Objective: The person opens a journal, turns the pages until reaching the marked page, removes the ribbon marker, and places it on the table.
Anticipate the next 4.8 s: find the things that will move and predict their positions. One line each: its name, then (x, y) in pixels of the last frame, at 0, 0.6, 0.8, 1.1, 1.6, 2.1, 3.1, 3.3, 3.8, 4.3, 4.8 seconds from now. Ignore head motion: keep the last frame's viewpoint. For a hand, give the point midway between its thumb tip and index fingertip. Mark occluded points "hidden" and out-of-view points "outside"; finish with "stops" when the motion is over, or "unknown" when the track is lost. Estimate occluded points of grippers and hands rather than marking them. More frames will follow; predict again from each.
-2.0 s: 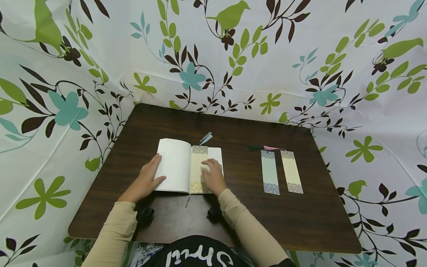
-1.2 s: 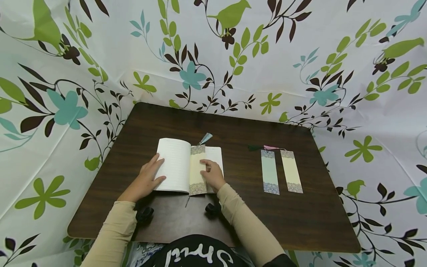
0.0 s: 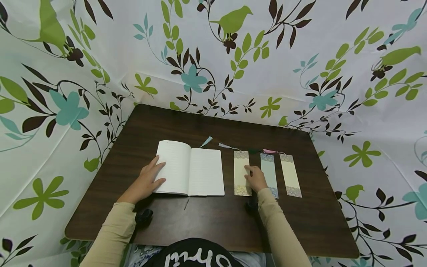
right hand: (244, 172) (243, 172) (229, 174) (215, 182) (212, 176) (192, 180) (193, 184) (202, 182) (216, 182) (213, 182) (205, 177)

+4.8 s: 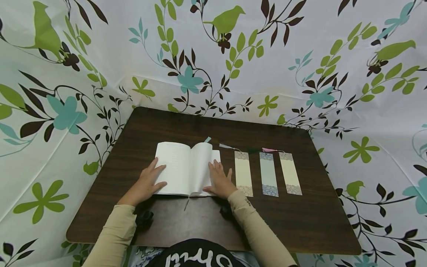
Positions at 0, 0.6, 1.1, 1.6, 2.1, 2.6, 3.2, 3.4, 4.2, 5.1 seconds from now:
left hand: (162, 176) (157, 168) (159, 172) (161, 176) (162, 177) (162, 177) (162, 175) (160, 172) (159, 173) (160, 176)
right hand: (204, 177) (180, 185) (186, 185) (208, 181) (213, 181) (207, 177) (196, 173) (190, 175) (197, 171) (197, 172)

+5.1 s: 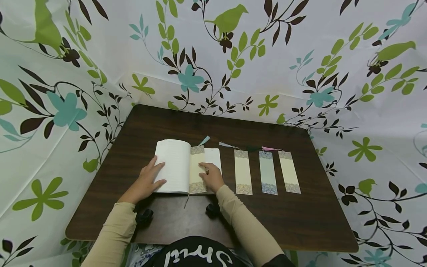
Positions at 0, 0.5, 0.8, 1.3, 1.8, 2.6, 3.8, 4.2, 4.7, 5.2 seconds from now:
journal with black cover and white pages: (189, 169) (189, 169) (189, 169) (190, 169) (190, 168) (190, 168) hidden (190, 168) (194, 166) (206, 166)
cream bookmark with light blue tassel: (197, 169) (226, 163) (257, 163) (280, 167) (291, 169) (315, 167) (306, 174) stops
right hand: (197, 171) (228, 164) (262, 164) (286, 169) (297, 171) (324, 170) (314, 179) (316, 177) (300, 168) (248, 164)

